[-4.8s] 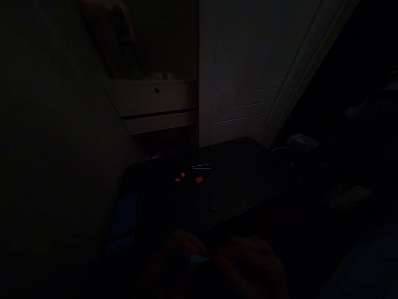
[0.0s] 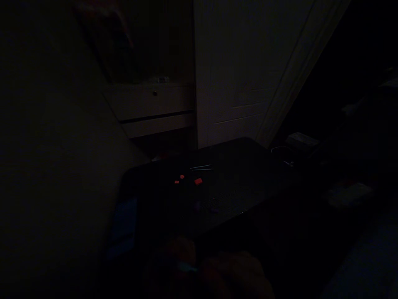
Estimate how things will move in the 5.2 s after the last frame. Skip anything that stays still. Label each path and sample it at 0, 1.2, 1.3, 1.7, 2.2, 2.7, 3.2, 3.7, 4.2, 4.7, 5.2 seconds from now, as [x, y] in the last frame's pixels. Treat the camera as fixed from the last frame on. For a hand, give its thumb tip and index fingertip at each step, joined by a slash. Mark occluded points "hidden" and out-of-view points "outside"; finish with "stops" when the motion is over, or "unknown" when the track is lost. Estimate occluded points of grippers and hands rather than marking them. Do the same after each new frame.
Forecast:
light blue sculpting tool: hidden hidden hidden hidden [208, 266] [202, 225] [197, 226] [192, 224] stops

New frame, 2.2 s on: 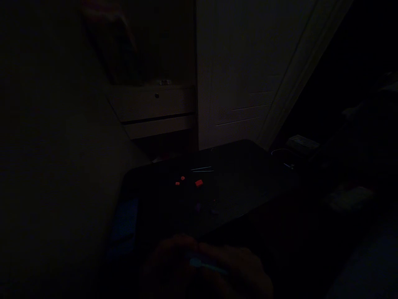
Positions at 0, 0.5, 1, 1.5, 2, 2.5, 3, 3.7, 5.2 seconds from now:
light blue sculpting tool: [209, 266] [202, 226] [197, 227] [192, 226] stops
right hand: [199, 266]/[197, 246] [208, 228]/[200, 229] [204, 232]/[197, 231] [202, 239]/[189, 229] [202, 237]/[191, 229] [202, 236]/[191, 230] [201, 234]/[191, 230] [203, 236]/[193, 230] [201, 242]/[190, 225]

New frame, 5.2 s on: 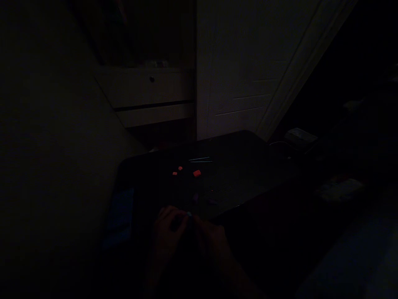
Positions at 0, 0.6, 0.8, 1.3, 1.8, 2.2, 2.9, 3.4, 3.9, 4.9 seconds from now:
light blue sculpting tool: [190, 214] [191, 214] [192, 213] [204, 208] [199, 233] [203, 238] [204, 239] [200, 170] [209, 193] [210, 200]
larger red-orange block: [197, 173] [197, 173] [197, 173] [197, 173] [197, 173] [197, 173] [197, 173] [197, 174] [192, 203] [192, 209]
small dark purple clay piece: hidden hidden hidden [185, 217] hidden hidden hidden hidden [179, 208] [184, 212]
left hand: [185, 214]/[186, 218] [185, 215]/[186, 218] [185, 215]/[186, 217] [180, 220]/[181, 219] [181, 239]/[185, 238] [185, 242]/[185, 240] [185, 233]/[182, 233] [169, 213]/[174, 218] [176, 214]/[174, 208] [180, 217]/[181, 215]
right hand: [198, 231]/[187, 215] [198, 228]/[189, 215] [198, 227]/[189, 215] [201, 217]/[199, 214] [192, 242]/[191, 236] [192, 247]/[191, 240] [196, 235]/[190, 222] [199, 177]/[195, 171] [193, 207]/[190, 201] [194, 213]/[187, 203]

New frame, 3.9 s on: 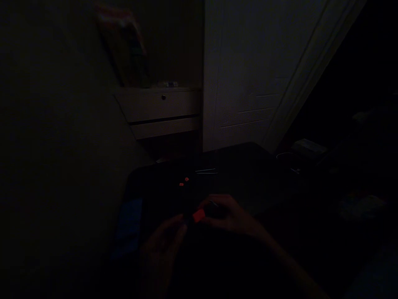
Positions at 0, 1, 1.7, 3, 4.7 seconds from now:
light blue sculpting tool: [216, 205] [216, 212] [210, 185] [198, 255] [219, 251]
larger red-orange block: [199, 215] [200, 221] [205, 190] stops
left hand: [184, 226]/[181, 219] [188, 229]/[188, 227] [185, 227]/[184, 224] [186, 256]/[191, 252] [193, 262]/[197, 262]
right hand: [200, 219]/[197, 213] [201, 226]/[195, 215] [206, 191]/[204, 185] [206, 260]/[202, 256] [218, 249]/[216, 252]

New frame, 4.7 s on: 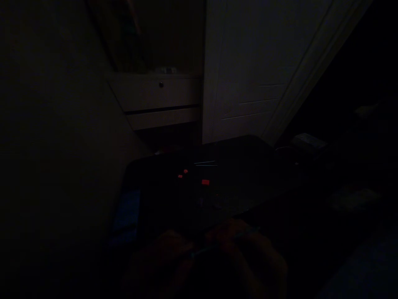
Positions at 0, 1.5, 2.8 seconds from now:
right hand: [217, 240]/[215, 244] [231, 239]/[230, 242] [221, 241]/[217, 239]

